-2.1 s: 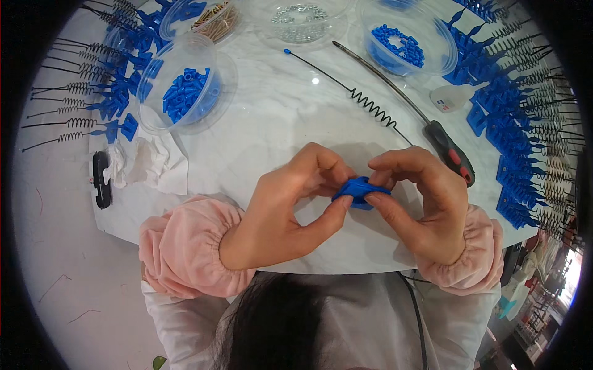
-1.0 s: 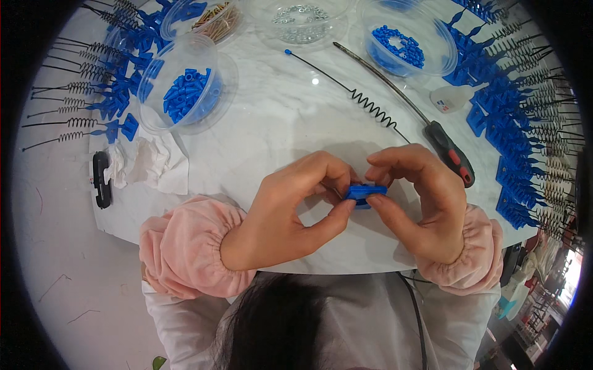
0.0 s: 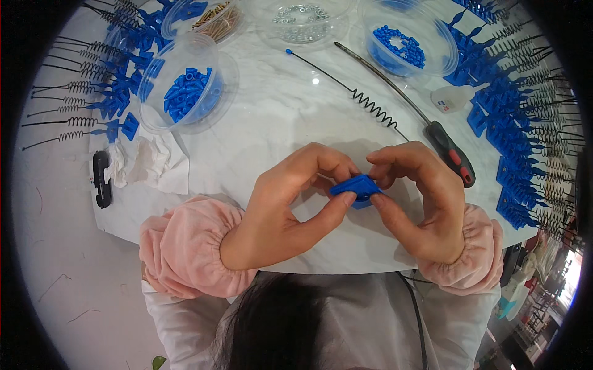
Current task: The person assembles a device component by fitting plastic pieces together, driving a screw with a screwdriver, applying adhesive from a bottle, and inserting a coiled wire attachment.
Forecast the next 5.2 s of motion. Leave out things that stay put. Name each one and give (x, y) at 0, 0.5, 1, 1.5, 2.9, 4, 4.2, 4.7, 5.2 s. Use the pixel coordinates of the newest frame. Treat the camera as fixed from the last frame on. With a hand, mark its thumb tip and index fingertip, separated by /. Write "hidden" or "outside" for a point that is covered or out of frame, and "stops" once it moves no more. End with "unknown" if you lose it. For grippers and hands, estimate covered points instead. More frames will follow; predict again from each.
blue square plastic base: (358, 190) (358, 190) (359, 190) (364, 184) (350, 164) stops
left hand: (346, 200)/(348, 176) (347, 204)/(353, 174) (346, 201)/(357, 177) (352, 199)/(350, 167) (364, 235)/(356, 234) (219, 16)/(225, 14) (220, 17)/(224, 18) (265, 24)/(269, 15) (299, 68)/(298, 57)
right hand: (377, 197)/(374, 157) (379, 197)/(373, 154) (372, 201)/(372, 146) (361, 209)/(361, 155) (364, 189)/(357, 131) (347, 219)/(326, 206) (348, 220)/(326, 208) (352, 223)/(330, 207) (351, 224)/(328, 207)

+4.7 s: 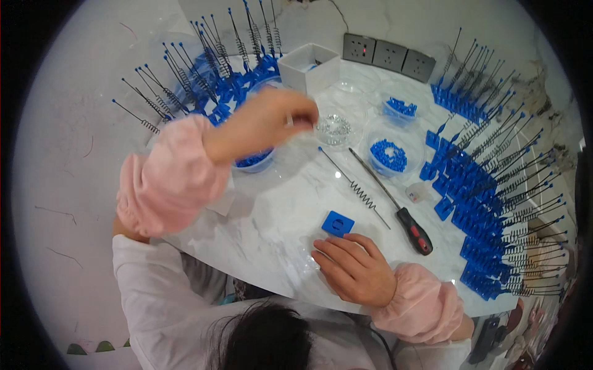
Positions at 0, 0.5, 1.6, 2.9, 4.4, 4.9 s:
small blue plastic connector: hidden hidden hidden hidden (343, 244) (366, 225)
left hand: (308, 128)/(312, 122) (320, 161)/(322, 153) (326, 179)/(327, 176) (390, 98)/(390, 96) (328, 242)/(330, 236) (319, 234)/(315, 226)
right hand: (332, 270)/(318, 252) (331, 271)/(317, 252) (330, 266)/(316, 252) (328, 273)/(314, 252) (346, 252)/(340, 242) (363, 237)/(361, 210)

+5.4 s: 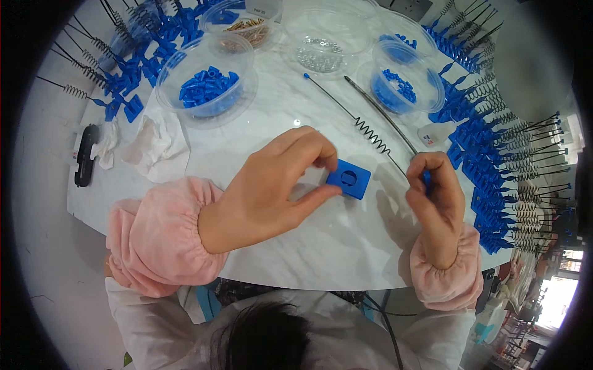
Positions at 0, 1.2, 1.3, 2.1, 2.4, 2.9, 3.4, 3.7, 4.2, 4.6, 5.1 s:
blue square plastic base: (348, 179) (363, 199) (364, 199) (369, 195) (371, 192) (362, 192) (354, 194) (356, 196) (345, 193) (347, 202) (340, 197)
small blue plastic connector: (426, 177) (415, 230) (415, 231) (417, 216) (418, 217) (405, 207) (413, 199) (418, 191) (405, 183) (407, 180) (398, 189)
left hand: (328, 193)/(330, 165) (355, 227)/(375, 163) (356, 228)/(376, 165) (359, 213)/(375, 161) (356, 224)/(374, 168) (328, 143)/(338, 109) (335, 205)/(351, 162) (332, 204)/(358, 162) (331, 215)/(353, 161) (324, 219)/(361, 171) (327, 220)/(351, 169)
right hand: (406, 195)/(408, 167) (382, 218)/(372, 200) (382, 219)/(372, 202) (366, 225)/(379, 174) (371, 222)/(378, 176) (361, 207)/(375, 182) (381, 210)/(388, 184) (410, 194)/(394, 178) (418, 174)/(389, 157) (398, 186)/(382, 157) (383, 191)/(388, 179)

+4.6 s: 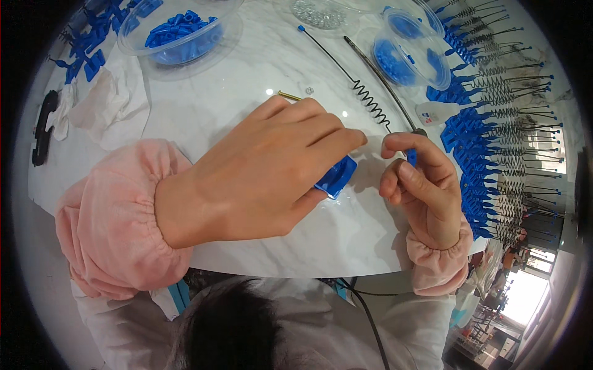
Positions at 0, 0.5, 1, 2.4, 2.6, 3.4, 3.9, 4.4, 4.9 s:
blue square plastic base: (337, 176) (331, 169) (330, 170) (347, 186) (352, 187) (347, 180) (344, 176) stops
small blue plastic connector: (411, 157) (399, 167) (389, 168) (373, 170) (376, 170) (370, 179) stops
left hand: (309, 195)/(359, 142) (312, 195)/(348, 138) (309, 197)/(339, 150) (319, 205)/(341, 161) (321, 203)/(342, 163) (326, 197)/(338, 166) (306, 176)/(316, 146) (284, 146)/(288, 123) (272, 126)/(276, 109)
right hand: (402, 164)/(383, 128) (382, 167)/(387, 154) (380, 175)/(371, 154) (374, 180)/(377, 159) (377, 181)/(379, 162) (373, 184)/(358, 166) (366, 182)/(357, 167) stops

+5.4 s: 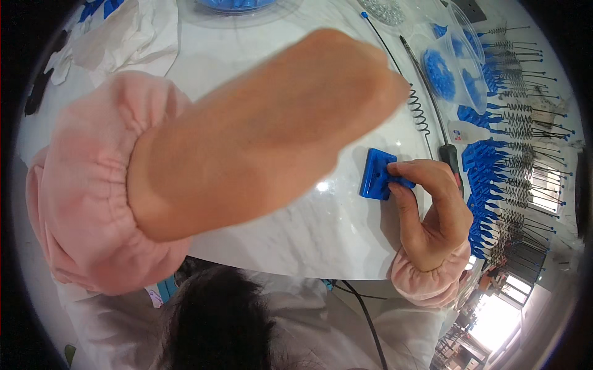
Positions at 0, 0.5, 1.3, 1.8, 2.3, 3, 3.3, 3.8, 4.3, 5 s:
blue square plastic base: (377, 175) (376, 189) (375, 189) (379, 174) (375, 176) (375, 176) (377, 180) hidden hidden (377, 202)
left hand: (338, 144)/(375, 113) (364, 165)/(390, 149) (362, 169)/(394, 149) (361, 155)/(382, 127) (357, 151)/(377, 136) (362, 153)/(377, 128) (365, 164)/(381, 129) (364, 187)/(407, 142) (364, 188)/(411, 150) (356, 198)/(395, 164)

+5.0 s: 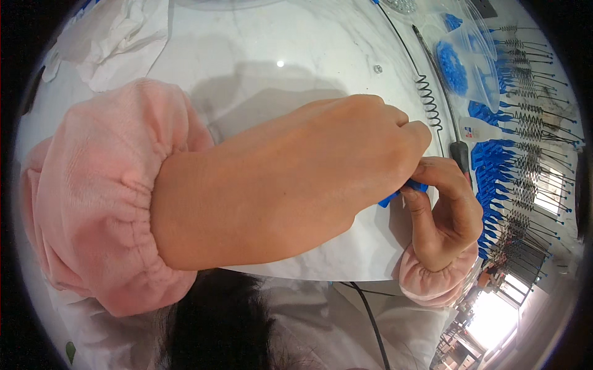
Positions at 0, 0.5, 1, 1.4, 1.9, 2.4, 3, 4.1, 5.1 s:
blue square plastic base: (386, 199) (387, 201) (380, 182) (376, 185) (377, 184) (379, 180) (379, 180) (371, 173) (383, 150)
small blue plastic connector: (417, 186) (415, 190) (409, 186) (404, 185) (403, 177) (400, 165) (390, 154) (386, 154) (396, 151)
small silver nut: (377, 69) (377, 69) (377, 69) (377, 69) (377, 69) hidden hidden hidden (377, 169)
left hand: (364, 194)/(408, 160) (364, 190)/(399, 163) (354, 158)/(391, 141) (365, 161)/(392, 142) (365, 183)/(403, 150) (363, 105)/(409, 81) (346, 74)/(369, 67) (358, 186)/(397, 142) (361, 164)/(394, 135)
right hand: (401, 190)/(407, 171) (402, 194)/(405, 176) (395, 191)/(404, 172) (392, 192)/(399, 172) (392, 191)/(405, 156) (396, 175)/(407, 146) (404, 165)/(416, 137) (396, 186)/(411, 174) (382, 181)/(399, 173)

